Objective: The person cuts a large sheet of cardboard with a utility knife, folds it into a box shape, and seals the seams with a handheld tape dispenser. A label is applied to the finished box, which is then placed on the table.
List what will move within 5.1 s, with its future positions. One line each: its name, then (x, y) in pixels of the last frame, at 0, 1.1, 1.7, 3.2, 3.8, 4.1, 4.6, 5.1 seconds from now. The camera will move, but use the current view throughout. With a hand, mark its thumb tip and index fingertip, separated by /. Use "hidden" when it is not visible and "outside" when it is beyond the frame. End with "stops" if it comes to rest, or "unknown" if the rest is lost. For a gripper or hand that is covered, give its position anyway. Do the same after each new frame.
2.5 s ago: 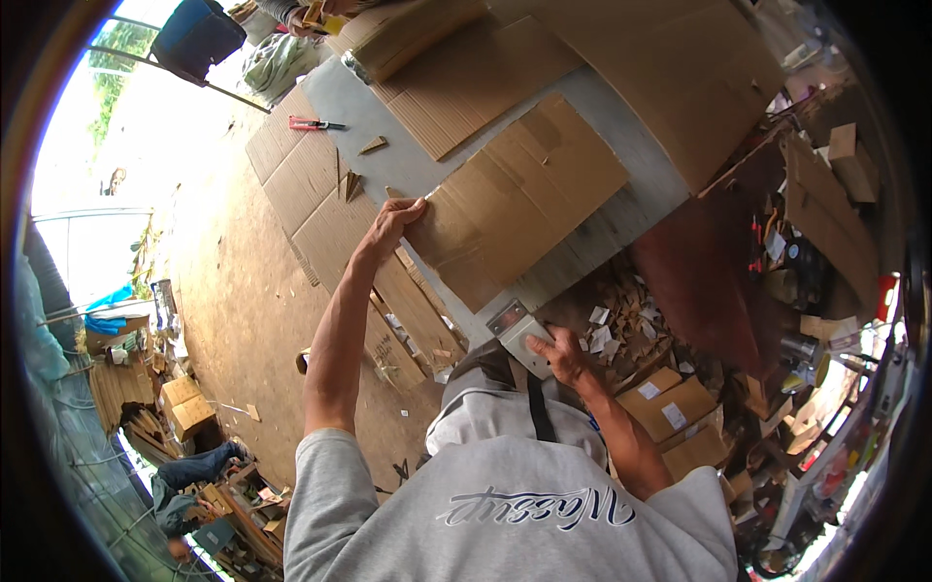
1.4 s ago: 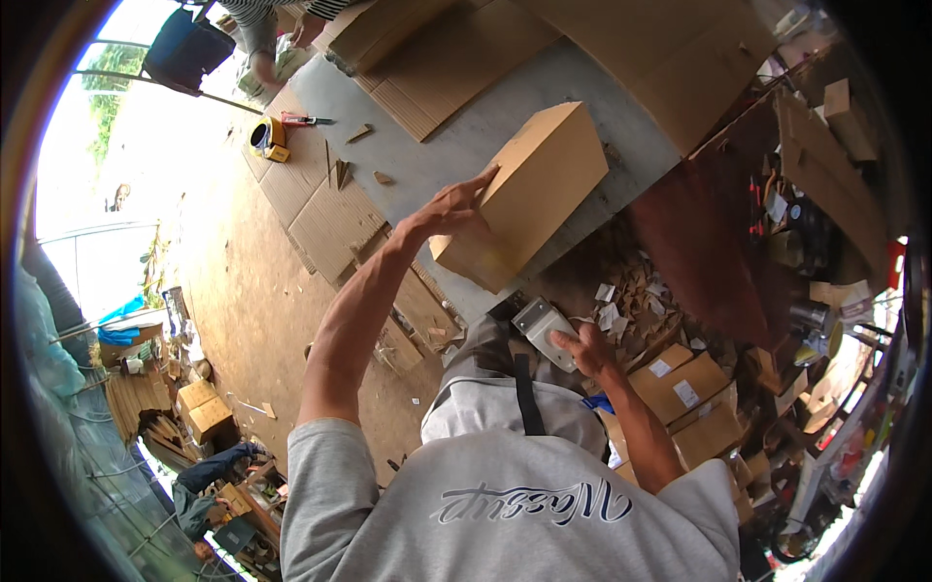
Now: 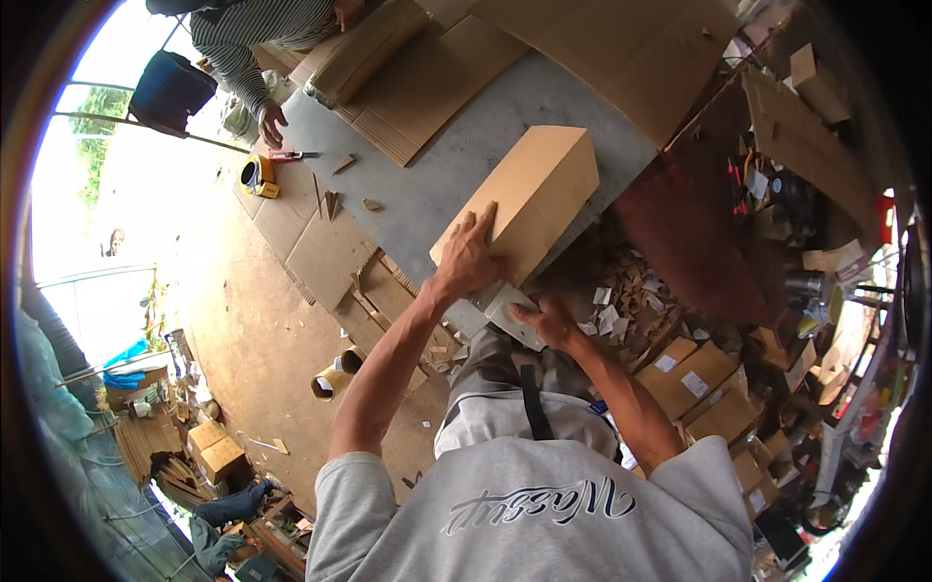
triangular cardboard box: (521, 204) (458, 165) (491, 193) (475, 199) (489, 190) stops
white handheld tape dispenser: (515, 314) (473, 276) (500, 293) (543, 287) (538, 239) (527, 222) (527, 220) (516, 219)
left hand: (508, 264)/(488, 207) (399, 161)/(398, 180) (444, 276)/(455, 230) (506, 258)/(523, 262) (469, 175)/(468, 178) (459, 171)/(457, 173) (471, 178)/(460, 171) (463, 221)/(455, 202)
right hand: (513, 310)/(513, 311) (476, 277)/(492, 280) (501, 292)/(519, 298) (547, 307)/(562, 288) (542, 232)/(553, 249) (527, 214)/(537, 232) (525, 213)/(532, 227) (518, 212)/(524, 225)

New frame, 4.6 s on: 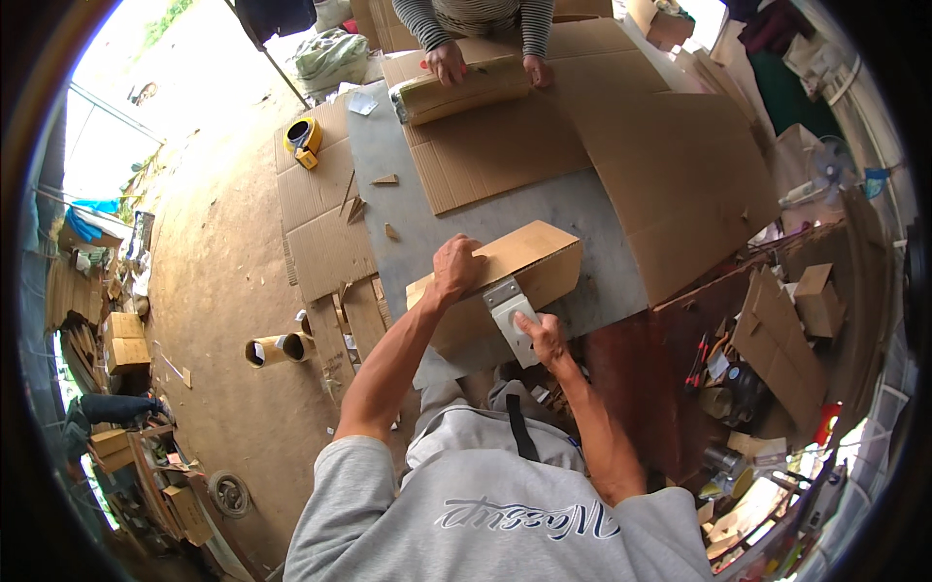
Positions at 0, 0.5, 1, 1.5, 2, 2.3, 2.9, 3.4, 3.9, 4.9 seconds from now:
triangular cardboard box: (495, 279) (495, 284) (492, 260) (482, 248) (493, 299) (489, 295) (480, 284) (473, 271) (477, 294) (468, 287)
white handheld tape dispenser: (515, 319) (506, 313) (509, 318) (520, 343) (517, 352) (515, 333) (521, 349) (519, 353) (500, 340) (510, 363)
left hand: (488, 259)/(481, 246) (464, 293)/(465, 274) (440, 228)/(434, 236) (436, 206)/(428, 218) (452, 285)/(451, 279) (471, 304)/(455, 294) (441, 258)/(427, 267) (429, 237)/(410, 257) (443, 282)/(438, 279) (432, 262)/(421, 266)
right hand: (518, 314)/(516, 325) (513, 311)/(510, 319) (516, 311)/(520, 328) (524, 336)/(523, 349) (521, 343)/(526, 357) (519, 326)/(521, 341) (525, 345)/(525, 358) (524, 346)/(525, 359) (500, 333)/(505, 347) (516, 359)/(516, 371)

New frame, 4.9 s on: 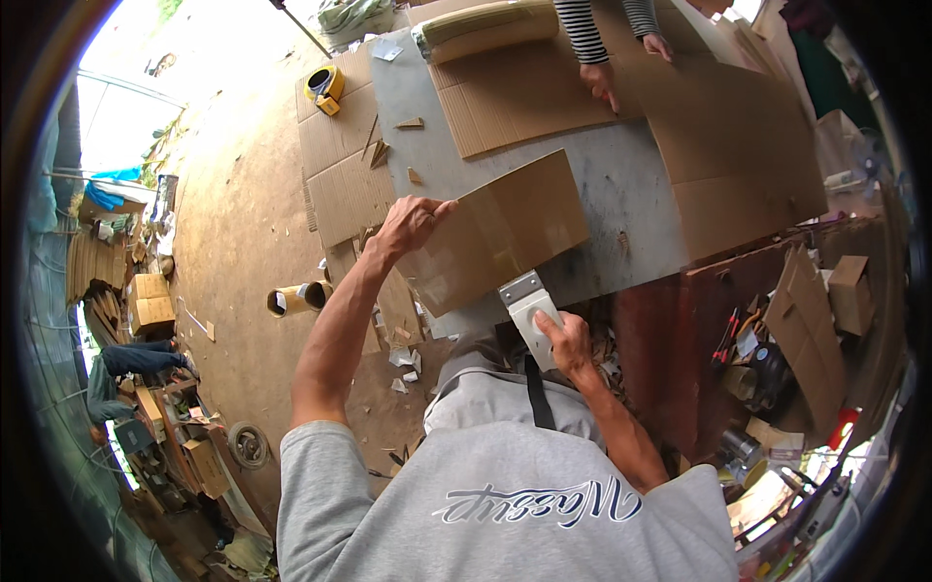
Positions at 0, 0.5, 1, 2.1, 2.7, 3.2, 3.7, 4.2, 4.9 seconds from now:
triangular cardboard box: (492, 233) (488, 218) (496, 242) (513, 249) (511, 242) (499, 246) (478, 242) (507, 253) (507, 251)
white handheld tape dispenser: (533, 316) (530, 318) (510, 278) (530, 328) (533, 349) (717, 311) stops
white printed shipping label: hidden hidden hidden hidden (747, 343) (747, 343) (737, 334) (725, 323) (623, 317)
left hand: (455, 205)/(444, 210) (440, 180)/(420, 201) (452, 209)/(450, 206) (492, 273)/(522, 249) (494, 313)/(515, 305) (482, 255)/(484, 222) (472, 249)/(468, 219) (584, 284)/(586, 250) (595, 335)/(589, 321)
right hand: (539, 311)/(539, 325) (536, 316)/(537, 328) (518, 275)/(527, 292) (529, 316)/(539, 336) (530, 336)/(538, 347) (694, 296)/(708, 309) (730, 320)/(743, 324) (722, 335)/(722, 340) (643, 300)/(643, 306)

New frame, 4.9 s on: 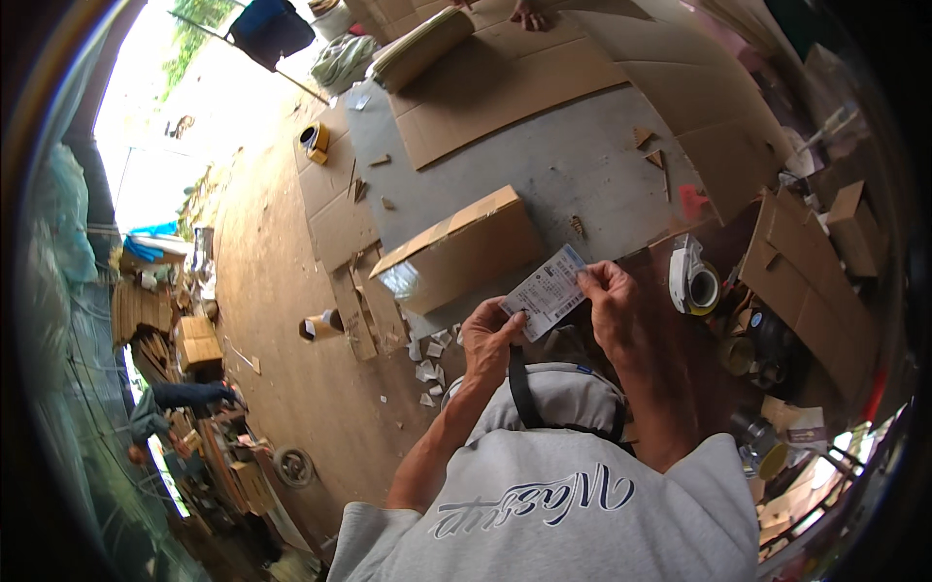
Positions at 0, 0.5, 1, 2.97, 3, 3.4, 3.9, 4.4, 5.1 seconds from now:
white printed shipping label: (546, 292) (487, 363) (449, 417) (458, 342) (457, 340) (449, 296) (459, 284) (454, 286) (453, 289)
left hand: (523, 313)/(519, 302) (502, 397)/(505, 391) (431, 397)/(444, 395) (475, 338)/(472, 323) (476, 335)/(476, 324) (454, 284)/(465, 284) (451, 272)/(461, 272) (461, 277)/(467, 278) (469, 291)/(471, 289)
right hand: (574, 275)/(576, 281) (486, 327)/(498, 332) (446, 382)/(455, 381) (464, 326)/(470, 339) (462, 323)/(469, 336) (481, 287)/(485, 298) (456, 263)/(457, 252) (447, 265)/(442, 242) (454, 258)/(443, 241)

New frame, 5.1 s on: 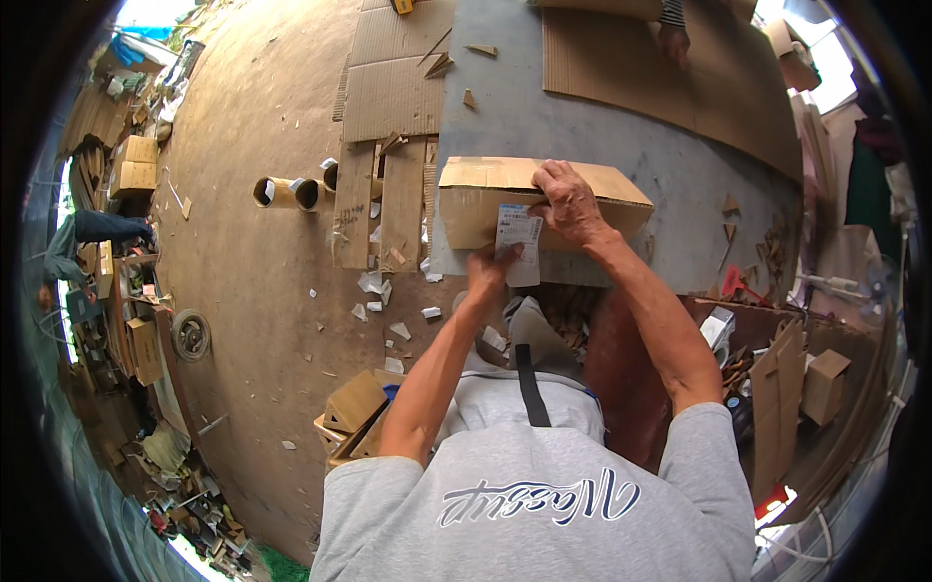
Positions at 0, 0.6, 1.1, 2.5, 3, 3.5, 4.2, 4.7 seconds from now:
triangular cardboard box: (542, 204) (544, 195) (544, 195) (557, 219) (547, 217) (558, 207) (520, 197) (511, 195)
white printed shipping label: (518, 243) (517, 228) (519, 214) (505, 236) (490, 239) (482, 236) (472, 233) (473, 235)
red and black utility knife: hidden hidden hidden (701, 362) (694, 362) (616, 278) (588, 262) (576, 252)
left hand: (519, 248)/(518, 244) (513, 261)/(500, 254) (474, 241)/(473, 217) (555, 206)/(578, 176) (538, 219)/(558, 191) (536, 224)/(566, 198) (560, 219)/(565, 199) (573, 221)/(567, 205)
right hand: (535, 210)/(538, 187) (514, 230)/(502, 226) (510, 252)/(504, 257) (693, 368)/(700, 371) (695, 371)/(692, 360) (621, 293)/(608, 297) (582, 268)/(595, 256) (570, 258)/(584, 256)

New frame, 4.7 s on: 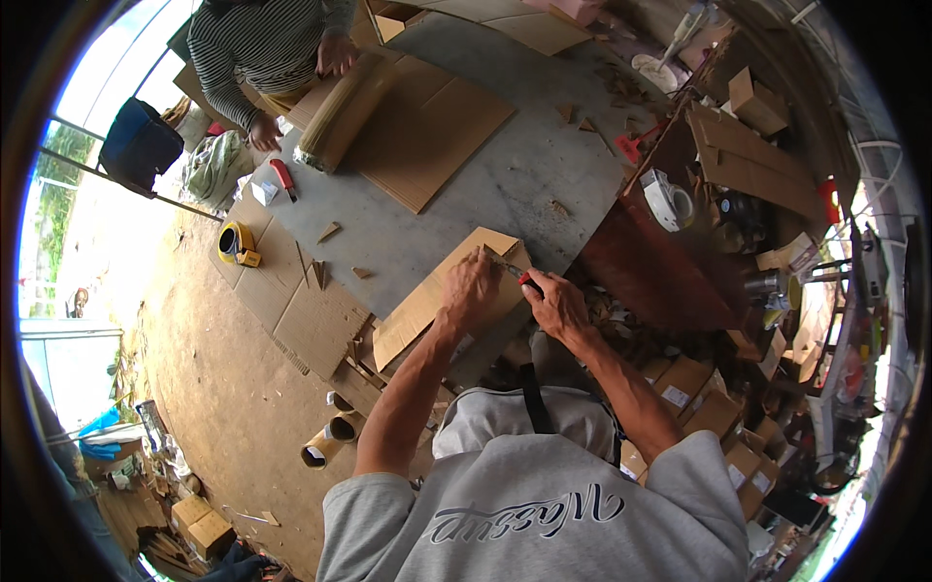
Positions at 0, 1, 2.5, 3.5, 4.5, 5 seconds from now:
triangular cardboard box: (451, 300) (454, 300) (463, 304) (415, 273) (455, 285) (457, 284)
white printed shipping label: (462, 346) (440, 340) (425, 310) hidden hidden hidden
red and black utility knife: (524, 279) (544, 281) (526, 278) (513, 256) stops
left hand: (500, 267)/(486, 261) (474, 255)/(463, 252) (501, 290)/(494, 267) (415, 216)/(393, 239) (476, 269)/(471, 249) (478, 272)/(472, 250)
right hand: (525, 288)/(531, 275) (538, 278)/(544, 280) (527, 285)/(536, 287) (499, 276)/(511, 258) (518, 262)/(523, 266) (518, 260)/(524, 260)

